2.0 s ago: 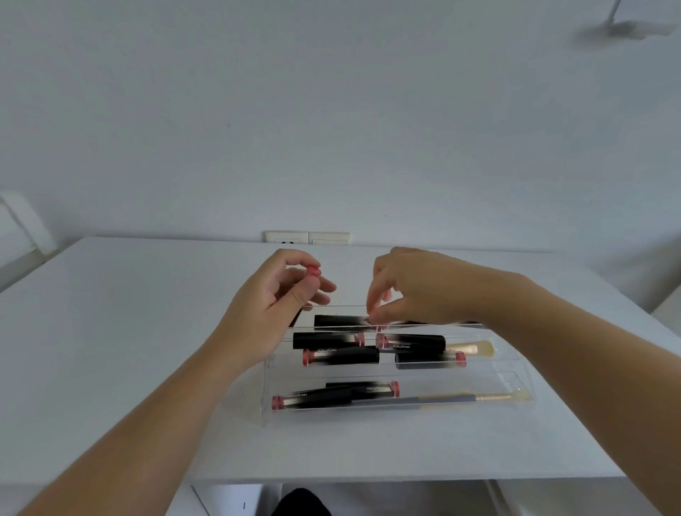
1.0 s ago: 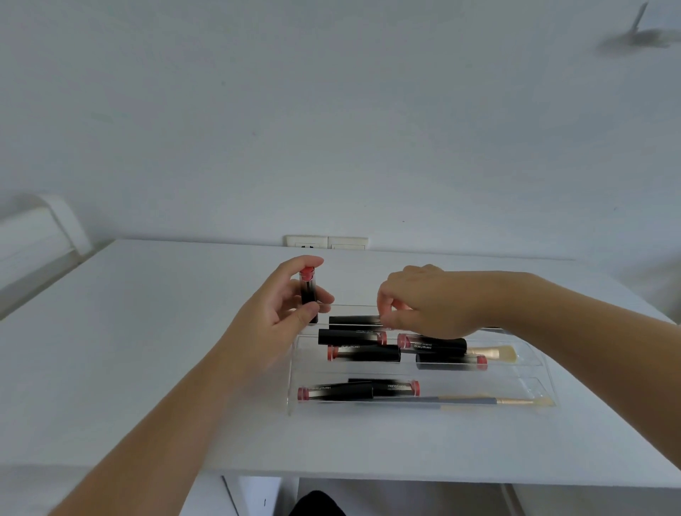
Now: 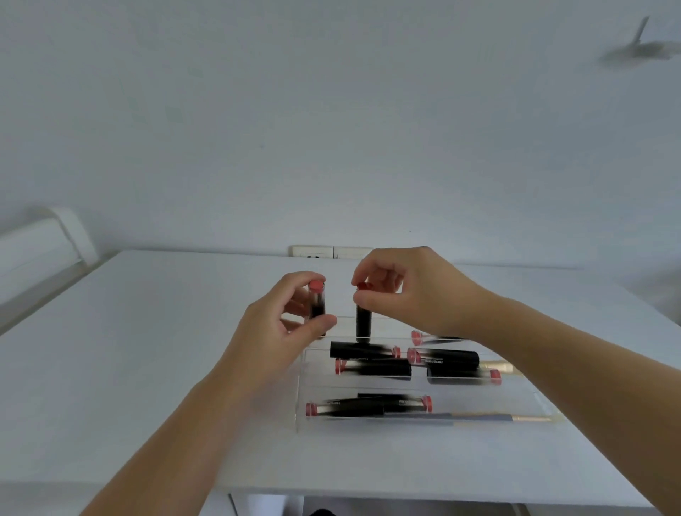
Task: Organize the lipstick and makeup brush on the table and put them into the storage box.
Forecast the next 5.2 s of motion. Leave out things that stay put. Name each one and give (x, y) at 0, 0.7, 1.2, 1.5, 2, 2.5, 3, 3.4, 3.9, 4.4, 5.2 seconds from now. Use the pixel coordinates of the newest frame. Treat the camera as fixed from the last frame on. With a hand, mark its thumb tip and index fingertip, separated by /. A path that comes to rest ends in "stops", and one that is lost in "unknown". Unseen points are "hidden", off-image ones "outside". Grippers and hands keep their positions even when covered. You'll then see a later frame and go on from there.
black lipstick with coral end: (364, 313) (356, 311) (345, 310) (344, 310) (336, 308) stops
left hand: (333, 317)/(328, 283) (337, 320)/(322, 268) (330, 324)/(330, 288) (328, 324)/(327, 294) (329, 321)/(331, 284) (327, 324)/(331, 295) (325, 325)/(333, 297) (323, 319)/(335, 297) (322, 322)/(333, 299) stops
right hand: (355, 294)/(355, 290) (352, 315)/(341, 282) (334, 311)/(343, 285) (339, 317)/(331, 261) (330, 311)/(326, 260) (336, 317)/(325, 275) (336, 318)/(327, 271) (335, 319)/(327, 279) (335, 320)/(327, 275) (335, 320)/(324, 270) (327, 326)/(324, 266)

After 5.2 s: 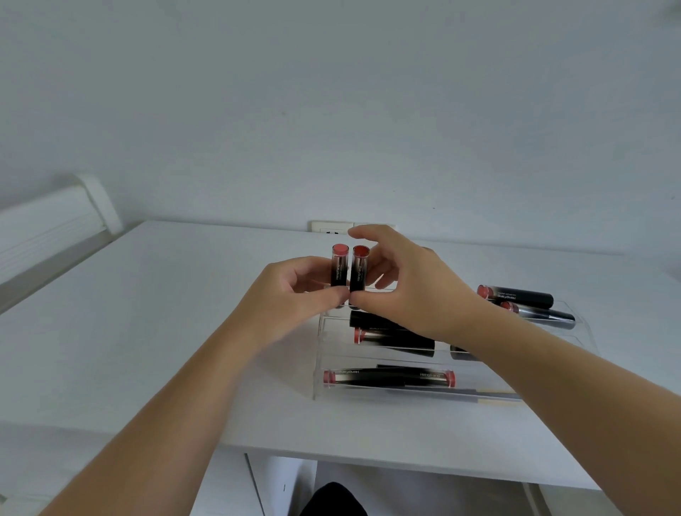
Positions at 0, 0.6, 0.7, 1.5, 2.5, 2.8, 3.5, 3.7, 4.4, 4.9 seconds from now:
black lipstick with coral end: (515, 297) (515, 297) (516, 298) (391, 268) (378, 277) stops
black lipstick with coral end: hidden (471, 310) (471, 310) (471, 310) (471, 310) (471, 310) (471, 310) (469, 309) (430, 284) (407, 281)
left hand: (345, 294)/(351, 271) (352, 299)/(355, 285) (352, 300)/(356, 287) (351, 302)/(352, 291) (368, 297)/(370, 275) stops
right hand: (347, 295)/(345, 232) (491, 301)/(471, 284) (489, 300)/(470, 286) (386, 252)/(385, 247) (375, 288)/(375, 265) (371, 292)/(372, 266) (447, 305)/(421, 307) (446, 309)/(413, 310) (418, 273)/(408, 254) (402, 282)/(401, 254)

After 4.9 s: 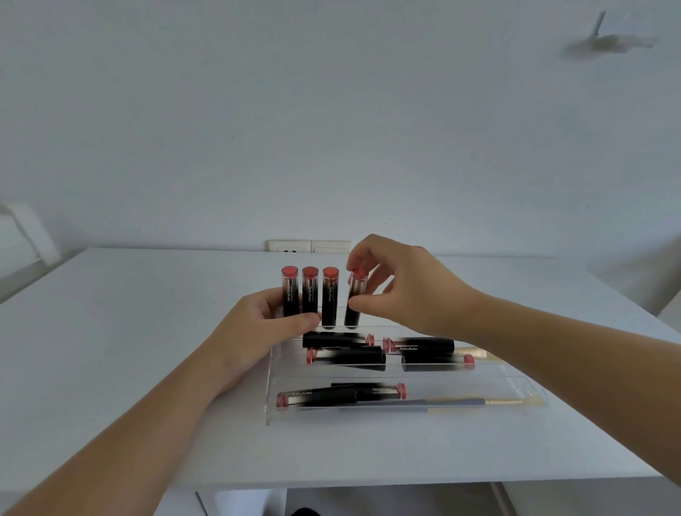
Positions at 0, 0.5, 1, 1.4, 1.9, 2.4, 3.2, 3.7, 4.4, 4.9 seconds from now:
black lipstick with coral end: (338, 339) (338, 339) (338, 339) (338, 339) (338, 339) (338, 339) hidden hidden (316, 330) (287, 335)
black lipstick with coral end: (346, 355) (346, 355) (346, 355) (346, 355) (346, 355) (350, 352) (424, 323) (425, 322) (428, 319) (434, 283)
left hand: (317, 317)/(323, 297) (317, 317)/(324, 297) (318, 317)/(323, 297) (317, 317)/(324, 297) (318, 316)/(324, 297) (291, 310)/(289, 285) (337, 337)/(392, 334) (339, 333)/(359, 333) (317, 333)/(333, 322) (293, 334)/(293, 302)
right hand: (351, 299)/(349, 272) (355, 303)/(339, 267) (351, 305)/(339, 269) (350, 309)/(337, 266) (368, 350)/(366, 329) (359, 354)/(354, 343) (439, 342)/(437, 329) (438, 342)/(437, 327) (438, 336)/(441, 324) (442, 302)/(435, 284)

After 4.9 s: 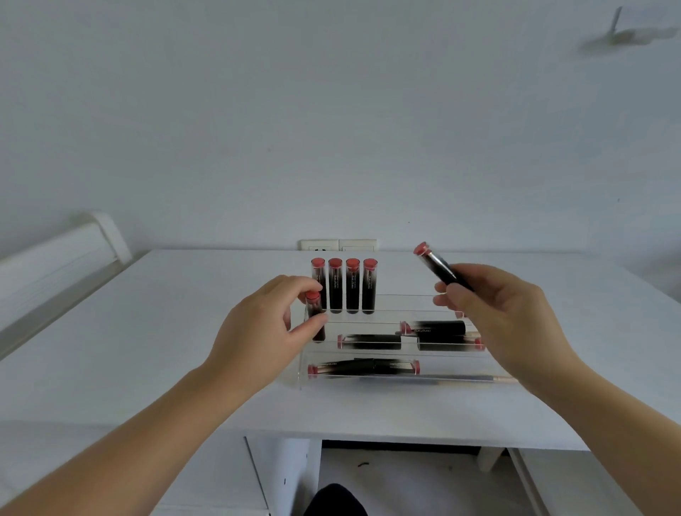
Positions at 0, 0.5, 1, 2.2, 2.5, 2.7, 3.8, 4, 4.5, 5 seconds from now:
black lipstick with coral end: (444, 270) (415, 291) (385, 301) (339, 308) (337, 307) (334, 311) stops
black lipstick with pink end: (369, 342) (369, 342) (369, 342) (369, 342) (369, 342) (369, 342) (369, 342) (369, 342) (382, 342) (391, 345)
right hand: (451, 287)/(444, 271) (392, 310)/(395, 302) (365, 314)/(370, 305) (329, 314)/(337, 294) (329, 313)/(331, 295) (325, 315)/(328, 301) (343, 311)/(344, 304) (361, 328)/(354, 326) (355, 331)/(350, 324) (379, 323)/(346, 333)

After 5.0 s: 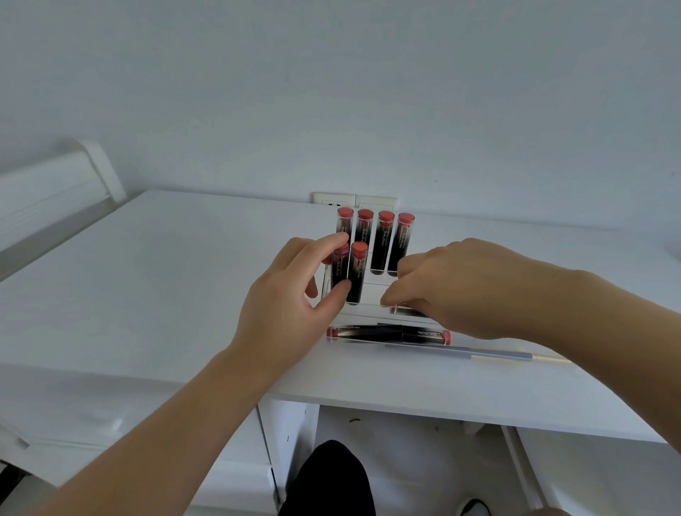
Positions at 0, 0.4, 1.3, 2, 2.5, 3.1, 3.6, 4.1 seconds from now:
black lipstick with pink end: (414, 312) (425, 312) (446, 314) (455, 308) (458, 308) (425, 285) (392, 271) (382, 276)
left hand: (342, 283)/(339, 233) (346, 282)/(340, 236) (348, 284)/(341, 233) (360, 263)/(362, 246) (364, 258)/(371, 244) (359, 264)/(362, 233) (356, 268)/(359, 245) (361, 266)/(358, 230)
right hand: (408, 287)/(369, 295) (414, 294)/(408, 306) (419, 294)/(395, 299) (432, 290)/(411, 301) (428, 290)/(415, 298) (425, 258)/(420, 263) (402, 248)/(397, 252) (393, 256)/(386, 258)

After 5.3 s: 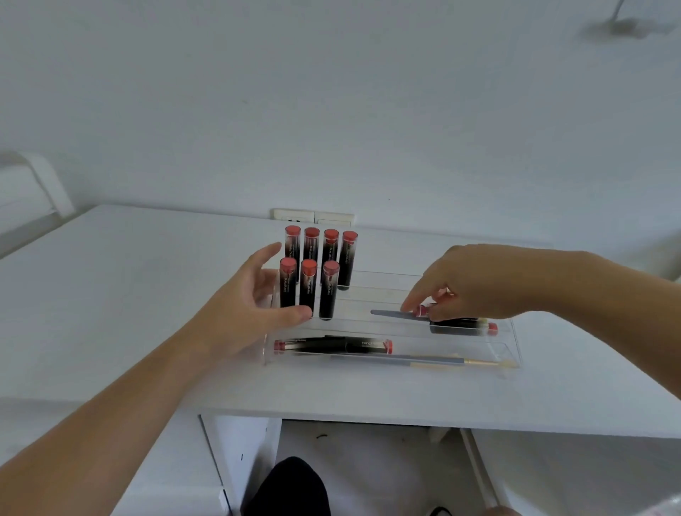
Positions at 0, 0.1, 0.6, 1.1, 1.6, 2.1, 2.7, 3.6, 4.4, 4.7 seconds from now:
black lipstick with pink end: (442, 312) (442, 312) (443, 303) (366, 294) (348, 293) stops
right hand: (419, 312)/(398, 309) (419, 314)/(393, 311) (416, 297)/(405, 298) (364, 281)/(365, 274) (345, 281)/(348, 270) (346, 288)/(344, 268) (344, 290)/(341, 267) (330, 268)/(331, 273) (332, 268)/(333, 272) (341, 272)/(347, 270)

